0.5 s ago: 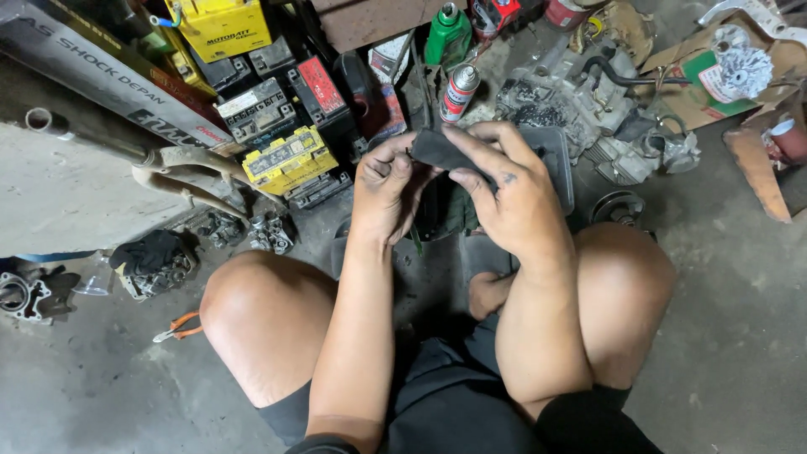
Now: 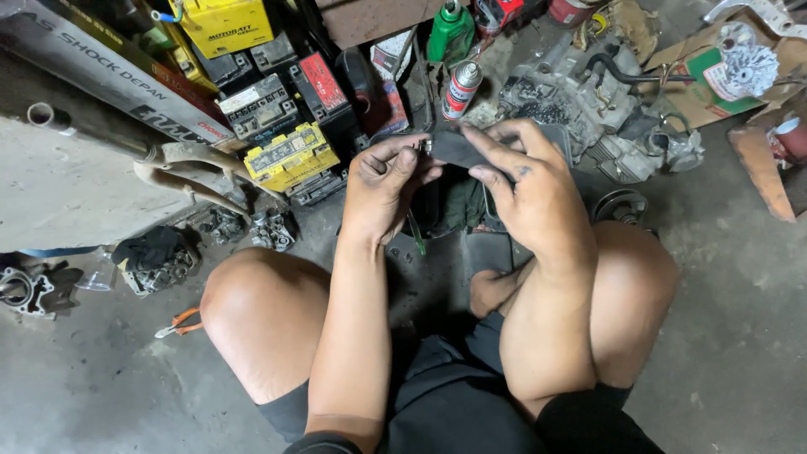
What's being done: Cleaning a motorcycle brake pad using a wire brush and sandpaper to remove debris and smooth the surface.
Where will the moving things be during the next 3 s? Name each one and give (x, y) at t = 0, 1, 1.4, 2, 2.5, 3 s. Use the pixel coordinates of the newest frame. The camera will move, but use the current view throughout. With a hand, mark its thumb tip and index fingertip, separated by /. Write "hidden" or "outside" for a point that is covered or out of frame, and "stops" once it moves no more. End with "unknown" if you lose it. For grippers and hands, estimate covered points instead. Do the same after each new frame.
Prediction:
small metal brake part: (424, 149) (424, 144) (426, 152) (440, 173) (448, 169) (436, 168)
left hand: (415, 147)/(426, 138) (419, 142)/(434, 139) (411, 133)/(427, 144) (422, 137)/(434, 145) (423, 133)/(432, 137) (423, 136)/(439, 152)

